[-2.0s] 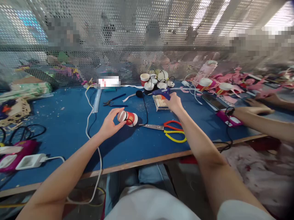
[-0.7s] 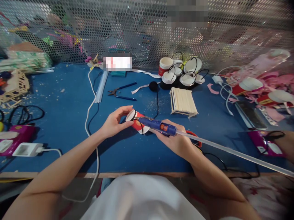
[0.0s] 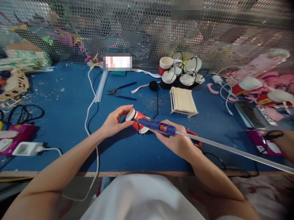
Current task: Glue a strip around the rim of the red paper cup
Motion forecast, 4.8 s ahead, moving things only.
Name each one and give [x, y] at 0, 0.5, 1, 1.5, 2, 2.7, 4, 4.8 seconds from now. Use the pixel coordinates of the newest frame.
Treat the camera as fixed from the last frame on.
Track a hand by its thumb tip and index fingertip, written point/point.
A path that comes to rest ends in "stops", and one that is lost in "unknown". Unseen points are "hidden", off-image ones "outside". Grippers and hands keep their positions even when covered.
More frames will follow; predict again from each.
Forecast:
blue hot glue gun: [159, 127] [158, 128] [162, 124] [161, 126] [160, 126] [164, 122] [164, 122] [180, 95]
left hand: [133, 122]/[134, 107] [133, 123]/[134, 106] [132, 126]/[134, 108] [131, 125]/[133, 107] [131, 125]/[133, 107] [130, 127]/[134, 109] [130, 127]/[132, 107] [129, 123]/[128, 105]
right hand: [157, 130]/[159, 130] [156, 132]/[159, 133] [158, 128]/[162, 128] [157, 130]/[161, 131] [157, 131]/[160, 132] [159, 127]/[158, 127] [157, 129]/[160, 130] [182, 98]/[188, 101]

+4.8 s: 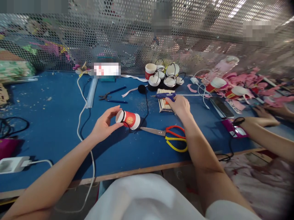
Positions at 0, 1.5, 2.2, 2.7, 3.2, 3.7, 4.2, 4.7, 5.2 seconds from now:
red paper cup: [129, 119] [137, 133] [138, 135] [137, 135] [135, 132] [132, 135] [132, 136] [132, 132] [129, 123]
left hand: [123, 124]/[120, 107] [131, 135]/[131, 115] [129, 137]/[132, 116] [128, 137]/[131, 116] [128, 134]/[132, 117] [131, 133]/[130, 116] [129, 133]/[131, 118] [129, 132]/[130, 116] [125, 127]/[125, 112]
right hand: [168, 98]/[173, 100] [138, 119]/[137, 124] [137, 120]/[138, 124] [137, 121]/[138, 124] [136, 121]/[139, 123] [134, 125]/[135, 126] [134, 126]/[135, 128] [133, 131]/[138, 135] [169, 102]/[170, 100]

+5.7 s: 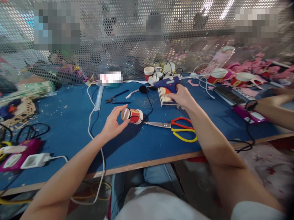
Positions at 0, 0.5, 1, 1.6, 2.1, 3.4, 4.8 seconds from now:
blue hot glue gun: [168, 84] [154, 109] [152, 113] [153, 114] [153, 115] [154, 111] [153, 112]
right hand: [167, 94]/[169, 90] [149, 116]/[153, 119] [148, 119]/[151, 118] [149, 120]/[154, 121] [149, 121]/[153, 121] [150, 118]/[150, 118] [150, 118]/[152, 119]

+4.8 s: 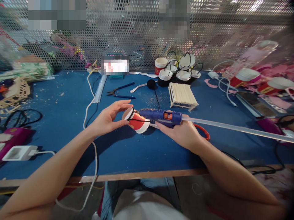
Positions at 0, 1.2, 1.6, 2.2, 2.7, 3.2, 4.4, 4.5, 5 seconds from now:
red paper cup: [136, 120] [136, 121] [137, 121] [137, 120] [137, 121] [137, 133] [142, 138] stops
blue hot glue gun: [164, 116] [164, 115] [162, 112] [183, 85] [184, 89] [186, 97] stops
black yarn strand: [158, 102] [158, 102] [158, 102] [158, 102] [158, 102] [158, 106] [153, 110] stops
left hand: [129, 124]/[132, 102] [129, 123]/[132, 102] [129, 123]/[131, 102] [130, 122]/[131, 101] [131, 123]/[132, 102] [132, 132]/[138, 110] [136, 135]/[142, 118] stops
right hand: [157, 122]/[159, 123] [157, 121]/[156, 122] [156, 119]/[157, 120] [181, 89]/[187, 96] [163, 100]/[166, 99] [146, 126]/[149, 126] [146, 124]/[147, 127] [146, 124]/[147, 127] [146, 123]/[139, 125]

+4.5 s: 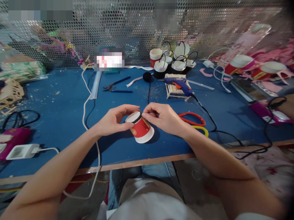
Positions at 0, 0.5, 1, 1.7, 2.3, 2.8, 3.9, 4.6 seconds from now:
left hand: [134, 126]/[139, 109] [134, 127]/[139, 109] [138, 127]/[140, 108] [137, 131]/[143, 106] [138, 127]/[141, 108] [134, 120]/[139, 107] [119, 101]/[117, 116] [137, 124]/[140, 110]
right hand: [144, 115]/[145, 117] [144, 114]/[137, 116] [141, 114]/[136, 115] [143, 118]/[135, 118] [142, 117]/[132, 119] [142, 118]/[134, 118] [141, 117]/[132, 118] [139, 120]/[131, 122]

